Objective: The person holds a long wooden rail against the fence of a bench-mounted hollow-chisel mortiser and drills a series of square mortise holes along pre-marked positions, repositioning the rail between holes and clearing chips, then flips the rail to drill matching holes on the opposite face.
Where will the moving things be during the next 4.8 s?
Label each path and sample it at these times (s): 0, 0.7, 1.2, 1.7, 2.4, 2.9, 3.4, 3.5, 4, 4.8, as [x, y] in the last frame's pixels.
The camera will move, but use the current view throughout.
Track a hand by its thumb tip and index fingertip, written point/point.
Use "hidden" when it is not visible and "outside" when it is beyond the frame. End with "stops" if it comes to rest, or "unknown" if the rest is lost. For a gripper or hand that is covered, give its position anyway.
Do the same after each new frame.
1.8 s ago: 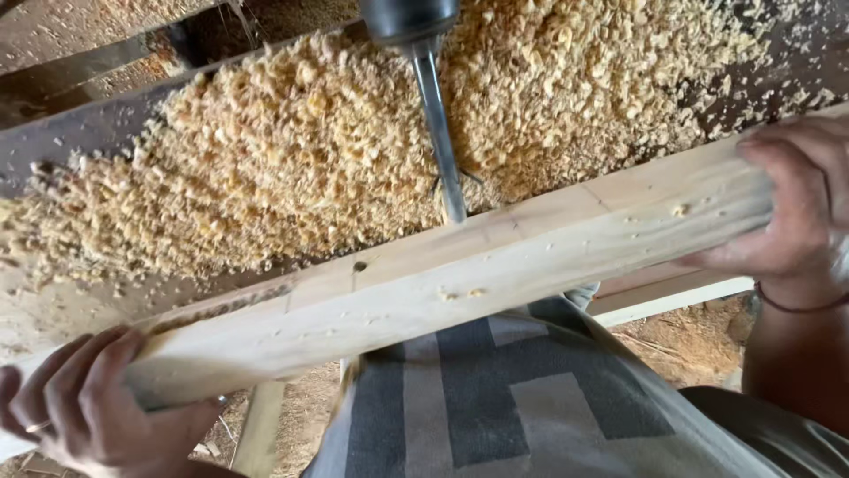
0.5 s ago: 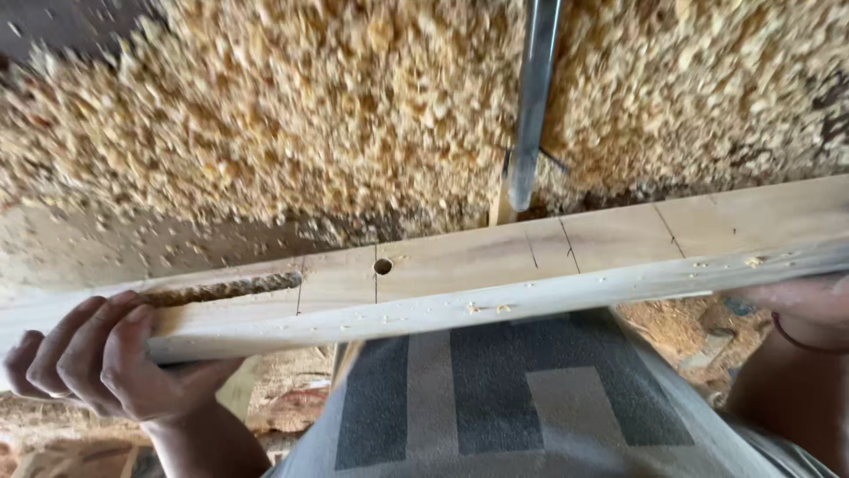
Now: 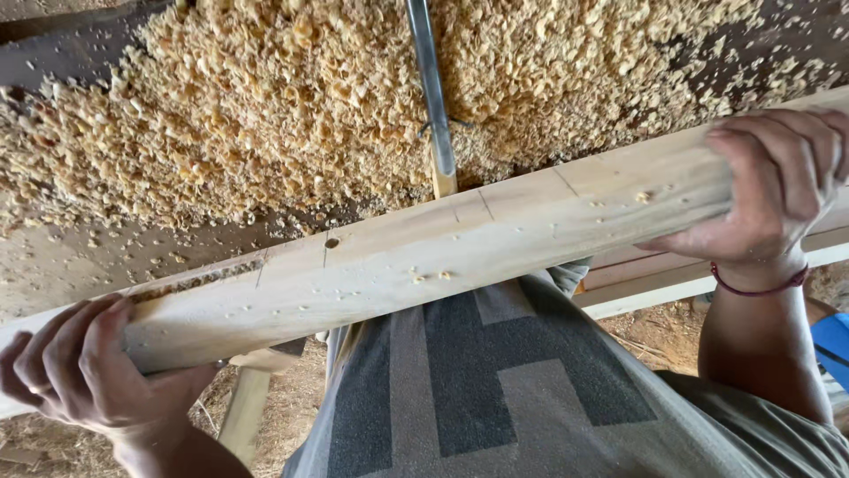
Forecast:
long pale wooden rail: [365, 271] [339, 272] [334, 266] [332, 259] [320, 224] [314, 198] [378, 259] [401, 259] [474, 242] [474, 225]
left hand: [223, 342]/[130, 319] [194, 352]/[84, 323] [175, 351]/[72, 318] [145, 334]/[73, 311] [116, 298]/[49, 256] [171, 274]/[7, 206] [202, 323]/[145, 297] [245, 330]/[168, 297] [294, 316]/[225, 267] [294, 304]/[220, 250]
right hand: [625, 229]/[721, 150] [603, 233]/[704, 141] [607, 237]/[698, 130] [610, 236]/[701, 131] [606, 200]/[704, 88] [606, 165]/[714, 51] [593, 233]/[667, 135] [585, 246]/[656, 150] [652, 246]/[713, 147] [656, 237]/[729, 126]

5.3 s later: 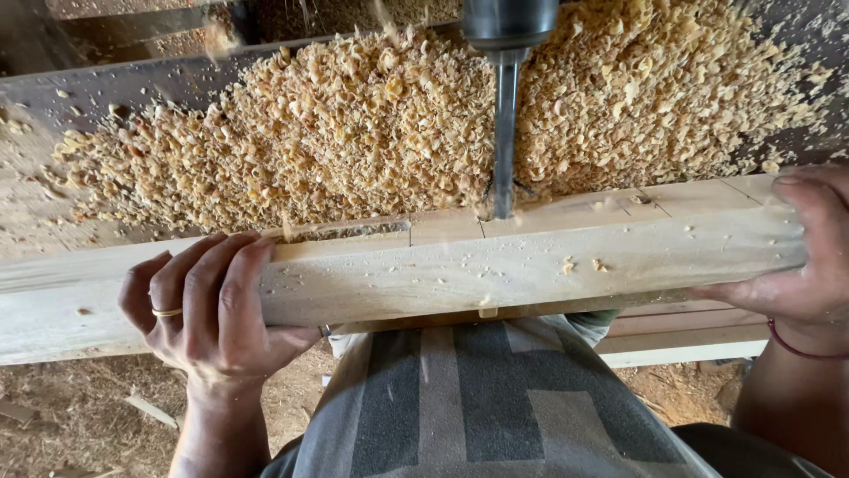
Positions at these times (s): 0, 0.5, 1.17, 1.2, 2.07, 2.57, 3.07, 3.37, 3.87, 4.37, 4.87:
long pale wooden rail: [512, 259] [513, 236] [511, 277] [512, 278] [519, 249] [510, 289] [498, 281] [497, 277] [499, 267] [500, 252] [497, 233]
left hand: [340, 310]/[259, 248] [315, 284]/[244, 212] [329, 304]/[277, 265] [323, 304]/[278, 266] [347, 284]/[259, 225] [335, 340]/[277, 291] [314, 330]/[258, 273] [312, 326]/[255, 272] [315, 314]/[248, 261] [318, 308]/[239, 239] [292, 254]/[228, 200]
right hand: [684, 283]/[778, 186] [693, 270]/[786, 165] [674, 297]/[756, 212] [674, 301]/[755, 215] unknown

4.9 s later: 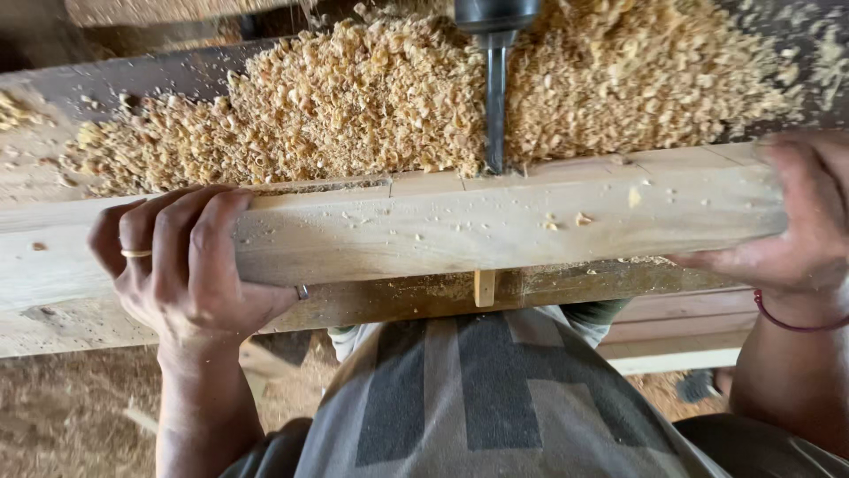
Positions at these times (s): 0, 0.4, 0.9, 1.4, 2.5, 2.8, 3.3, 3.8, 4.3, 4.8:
long pale wooden rail: [495, 220] [493, 257] [497, 256] [497, 237] [488, 265] [488, 256] [479, 283] [476, 273] [474, 261] [472, 243]
left hand: [294, 244]/[233, 192] [312, 279]/[263, 240] [324, 286]/[255, 233] [336, 291]/[244, 221] [309, 293]/[249, 253] [318, 286]/[242, 232] [309, 340]/[251, 288] [300, 322]/[242, 276] [306, 315]/[239, 257] [297, 295]/[226, 232]
right hand: [652, 237]/[764, 152] [641, 263]/[738, 185] [650, 273]/[746, 192] [650, 269]/[747, 188] [647, 280]/[734, 199] [645, 271]/[740, 190] [640, 299]/[724, 219] [637, 289]/[727, 207] [629, 274]/[725, 196] [628, 261]/[730, 176]

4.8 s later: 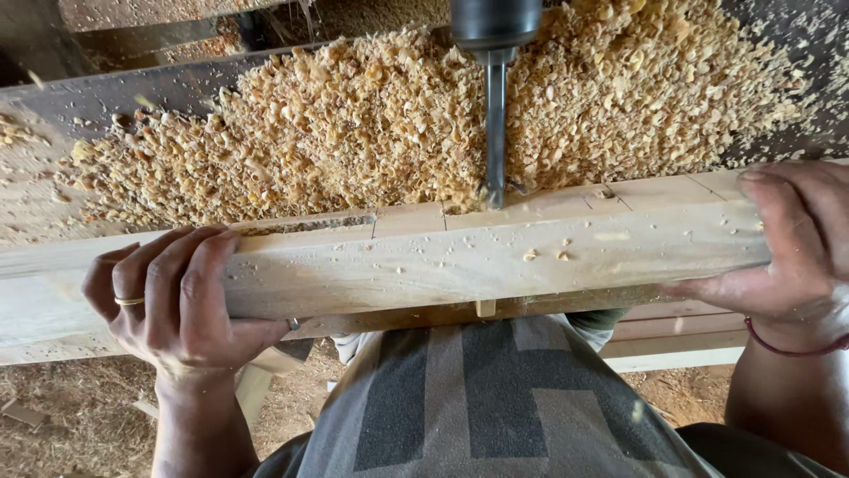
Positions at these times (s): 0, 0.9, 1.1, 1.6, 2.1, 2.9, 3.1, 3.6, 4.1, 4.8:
long pale wooden rail: [475, 250] [472, 247] [480, 273] [483, 271] [485, 250] [466, 285] [465, 284] [464, 276] [468, 259] [468, 240]
left hand: [297, 302]/[226, 237] [311, 296]/[224, 232] [304, 321]/[248, 273] [309, 316]/[240, 263] [298, 292]/[225, 237] [297, 329]/[233, 289] [300, 332]/[230, 291] [291, 338]/[228, 279] [289, 324]/[218, 257] [283, 302]/[204, 223]
right hand: [636, 267]/[746, 181] [639, 255]/[747, 179] [647, 292]/[738, 212] [641, 285]/[735, 201] [650, 269]/[751, 186] [631, 300]/[726, 227] [626, 305]/[723, 227] [623, 291]/[727, 215] [628, 281]/[733, 190] [628, 267]/[740, 177]

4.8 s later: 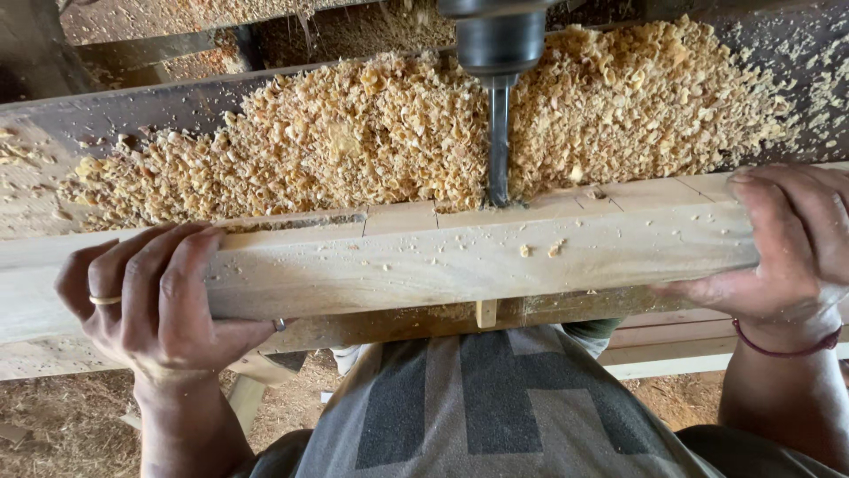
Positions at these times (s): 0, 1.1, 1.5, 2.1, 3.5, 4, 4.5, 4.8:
long pale wooden rail: [468, 250] [474, 281] [471, 260] [460, 261] [450, 289] [449, 275] [449, 256] [447, 249]
left hand: [284, 312]/[206, 233] [298, 330]/[225, 274] [303, 310]/[217, 248] [275, 313]/[202, 251] [283, 344]/[210, 291] [270, 324]/[203, 270] [266, 322]/[189, 244] [267, 302]/[181, 231]
right hand: [625, 277]/[733, 189] [637, 293]/[729, 217] [637, 287]/[731, 211] [624, 286]/[723, 202] [608, 318]/[703, 234] [608, 287]/[712, 219] [614, 275]/[724, 198] [614, 260]/[715, 179]

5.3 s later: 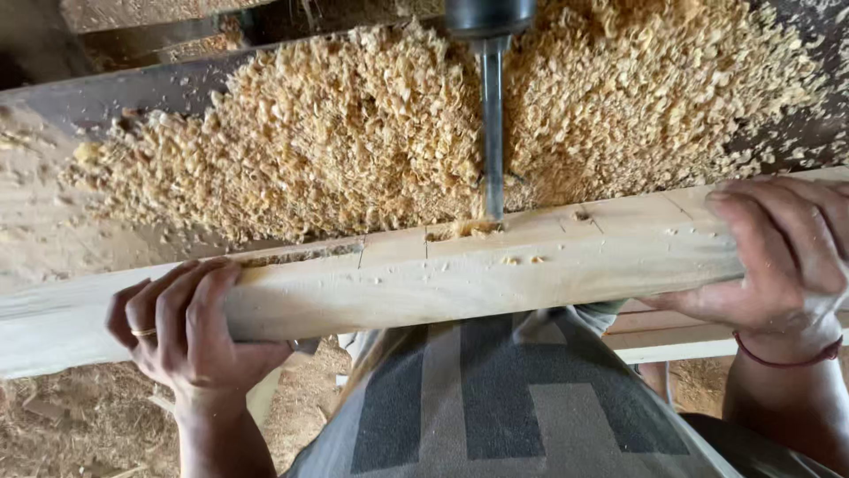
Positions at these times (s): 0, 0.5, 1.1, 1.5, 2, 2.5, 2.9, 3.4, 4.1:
long pale wooden rail: [456, 270] [443, 238] [464, 230] [490, 240] [450, 265] [442, 281] [440, 276] [440, 260] [441, 239]
left hand: [299, 321]/[227, 268] [289, 311]/[200, 237] [295, 294]/[214, 227] [304, 300]/[236, 238] [281, 325]/[212, 270] [276, 340]/[215, 290] [270, 340]/[207, 281] [266, 309]/[202, 260] [263, 296]/[184, 231]
right hand: [622, 275]/[725, 202] [634, 273]/[723, 175] [638, 256]/[744, 162] [659, 259]/[754, 157] [621, 271]/[729, 198] [604, 299]/[709, 220] [600, 288]/[707, 212] [604, 270]/[710, 192] [619, 262]/[726, 170]

